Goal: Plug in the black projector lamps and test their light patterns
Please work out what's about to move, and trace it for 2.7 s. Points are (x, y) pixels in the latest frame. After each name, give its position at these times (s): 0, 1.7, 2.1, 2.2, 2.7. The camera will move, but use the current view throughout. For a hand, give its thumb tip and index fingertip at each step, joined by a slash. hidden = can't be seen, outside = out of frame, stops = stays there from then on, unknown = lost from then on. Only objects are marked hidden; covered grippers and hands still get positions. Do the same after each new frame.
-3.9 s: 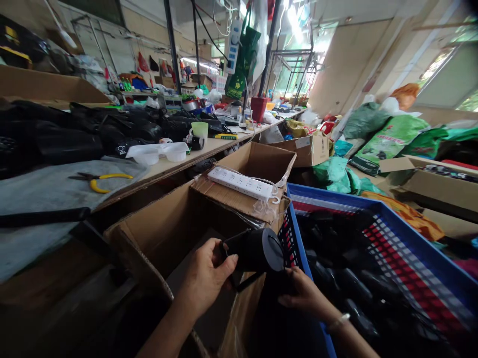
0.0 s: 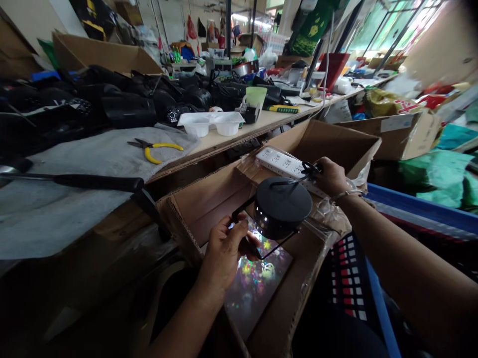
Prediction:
black projector lamp: (280, 211) (280, 210) (282, 211) (283, 215) (285, 233)
left hand: (248, 219)/(248, 218) (248, 220)/(248, 218) (248, 220)/(247, 219) (248, 222)/(247, 221) (266, 244)/(256, 233)

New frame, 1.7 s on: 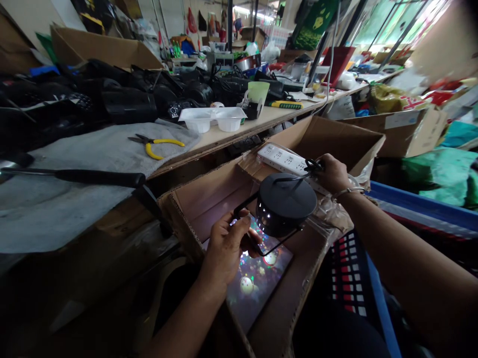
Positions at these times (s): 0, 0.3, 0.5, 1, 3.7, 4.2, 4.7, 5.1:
black projector lamp: (283, 207) (284, 208) (285, 212) (287, 230) hidden hidden hidden hidden
black projector lamp: hidden hidden hidden hidden hidden hidden outside (363, 317)
left hand: (250, 216)/(250, 215) (250, 217)/(249, 216) (250, 218)/(249, 218) (268, 240)/(258, 229) outside outside outside/(345, 332) (331, 319)/(302, 283)

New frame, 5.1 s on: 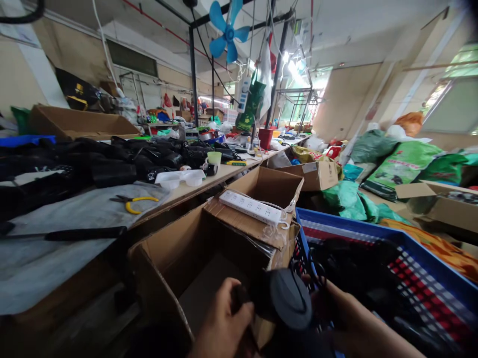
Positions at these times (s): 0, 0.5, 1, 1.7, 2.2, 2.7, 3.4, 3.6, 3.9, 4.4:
black projector lamp: (280, 301) (232, 254) (233, 250) (234, 242) (224, 238) (224, 241) (229, 242) stops
left hand: (253, 300)/(244, 288) (212, 263)/(208, 259) (217, 252)/(212, 252) (218, 253)/(213, 247) (211, 254)/(207, 250) (207, 254)/(202, 251) (209, 254)/(204, 249) stops
right hand: (319, 331)/(304, 285) (300, 245)/(298, 247) (261, 199)/(257, 200) (258, 204)/(257, 204) unknown

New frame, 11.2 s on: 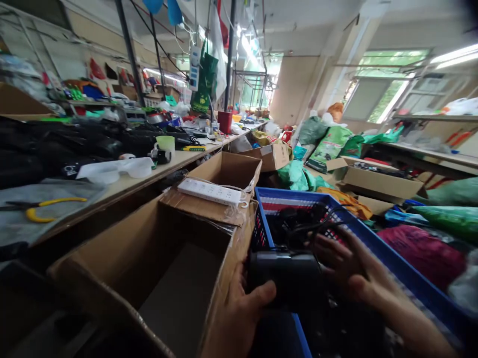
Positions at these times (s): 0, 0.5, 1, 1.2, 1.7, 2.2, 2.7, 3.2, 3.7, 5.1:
black projector lamp: (285, 278) (270, 275) (252, 260) (238, 264) (184, 221) (184, 233) (194, 240) (187, 229) (187, 229) (191, 228)
left hand: (272, 284)/(261, 257) (255, 290)/(233, 258) (247, 277)/(242, 255) (230, 268)/(226, 263) (165, 244)/(155, 242) (164, 251)/(156, 250) (172, 252)/(168, 248) (165, 253)/(162, 245) (164, 255)/(162, 246) (165, 258)/(165, 248)
right hand: (355, 273)/(333, 224) (271, 289)/(284, 238) (262, 254)/(268, 239) (291, 230)/(278, 235) (259, 251)/(260, 253) (234, 187)/(237, 191) (225, 191)/(227, 191) (229, 193)/(230, 190) stops

